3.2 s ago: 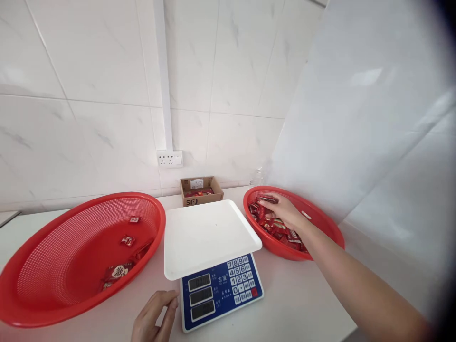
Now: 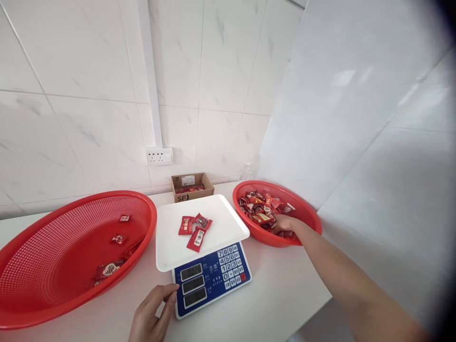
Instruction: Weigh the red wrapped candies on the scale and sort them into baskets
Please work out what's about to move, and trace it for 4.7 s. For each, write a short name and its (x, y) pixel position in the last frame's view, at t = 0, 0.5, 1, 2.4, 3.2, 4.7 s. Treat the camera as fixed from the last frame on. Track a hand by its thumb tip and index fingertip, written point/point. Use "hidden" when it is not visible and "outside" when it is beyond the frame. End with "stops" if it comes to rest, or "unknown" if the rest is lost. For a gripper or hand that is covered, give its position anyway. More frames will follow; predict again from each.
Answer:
small red wrapped candy: hidden hidden hidden hidden (214, 223) (229, 220)
right hand: (273, 232)/(269, 225) (258, 202)/(257, 198) (214, 208)/(210, 205) (270, 212)/(264, 206) (207, 229)/(204, 217) (222, 221)/(222, 216)

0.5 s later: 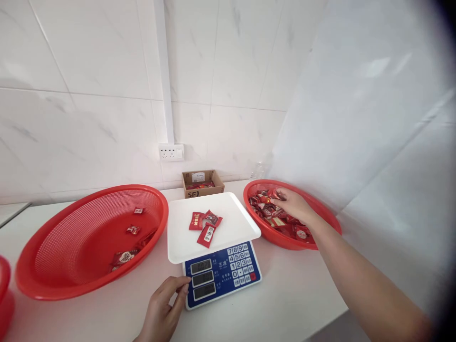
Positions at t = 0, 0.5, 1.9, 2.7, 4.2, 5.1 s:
small red wrapped candy: hidden hidden hidden (225, 220) (241, 218) (256, 223)
right hand: (271, 201)/(270, 197) (225, 205)/(221, 202) (283, 212)/(276, 205) (217, 225)/(214, 214) (233, 218)/(233, 213) (255, 223)/(253, 214)

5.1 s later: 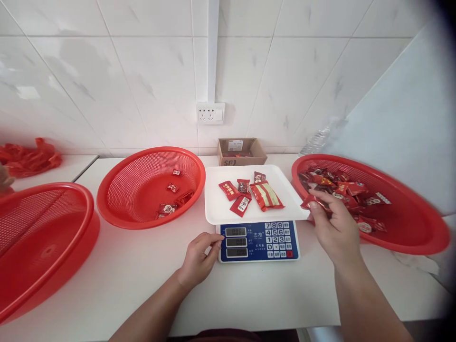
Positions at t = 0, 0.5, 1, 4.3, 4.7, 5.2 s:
red plastic basket: (43, 242) (43, 242) (43, 242) (159, 182) (150, 209) (142, 214)
large red and yellow snack packet: (266, 196) (266, 196) (266, 196) (266, 196) (257, 201) (239, 173)
small red wrapped candy: (312, 202) (330, 214) (370, 204) hidden hidden hidden
left hand: (217, 242)/(225, 241) (219, 242)/(225, 240) (218, 243)/(225, 241) (168, 221)/(167, 205) (147, 239)/(149, 229) (186, 251)/(189, 236)
right hand: (311, 202)/(309, 191) (322, 213)/(322, 203) (365, 201)/(370, 188) (289, 226)/(286, 217) (254, 205)/(253, 190) (237, 186)/(236, 169)

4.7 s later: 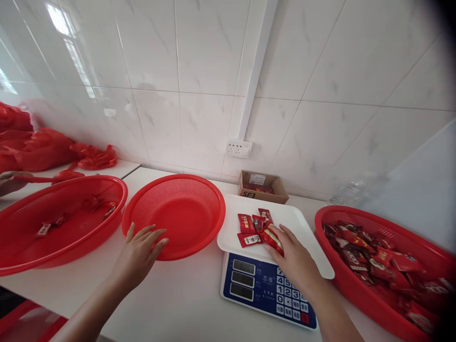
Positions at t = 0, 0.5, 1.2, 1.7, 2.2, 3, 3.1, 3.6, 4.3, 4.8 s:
large red and yellow snack packet: (272, 238) (257, 204) (166, 221) stops
handful of small red candies: (253, 226) (253, 226) (250, 227) (259, 206) (195, 211) stops
red and black wrapped candy: hidden hidden hidden hidden hidden hidden hidden hidden (383, 268) (296, 219)
left hand: (165, 241)/(167, 234) (195, 264)/(200, 250) (196, 264)/(201, 250) (195, 266)/(202, 254) (195, 268)/(201, 256) (193, 256)/(200, 240) (193, 254)/(199, 240) (194, 254)/(200, 240) (195, 254)/(200, 240) (198, 254)/(202, 241)
right hand: (269, 242)/(269, 226) (253, 216)/(255, 200) (243, 226)/(244, 218) (253, 192)/(253, 199) unknown

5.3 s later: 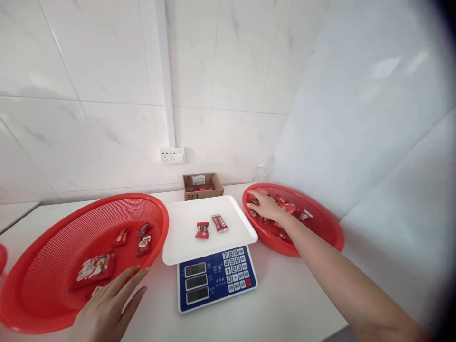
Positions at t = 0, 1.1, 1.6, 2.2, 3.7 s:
red and white candy packet: hidden hidden (280, 207) (210, 236) (210, 236)
red and gold candy packet: hidden hidden hidden (223, 210) (208, 218)
left hand: (139, 287)/(145, 268) (144, 279)/(147, 259) (145, 278)/(149, 259) (145, 283)/(149, 265) (145, 285)/(149, 266)

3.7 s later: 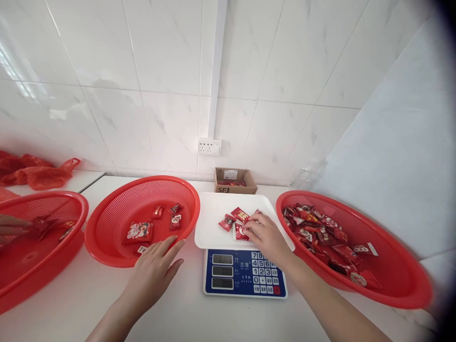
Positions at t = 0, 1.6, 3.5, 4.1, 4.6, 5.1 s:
red patterned candy packet: hidden (338, 230) (256, 228) stops
dark red and white candy packet: hidden hidden hidden hidden (354, 231) (284, 278)
left hand: (179, 258)/(183, 243) (216, 304)/(223, 303) unknown
right hand: (245, 228)/(242, 228) (331, 221)/(327, 214) (337, 261)/(324, 245) unknown

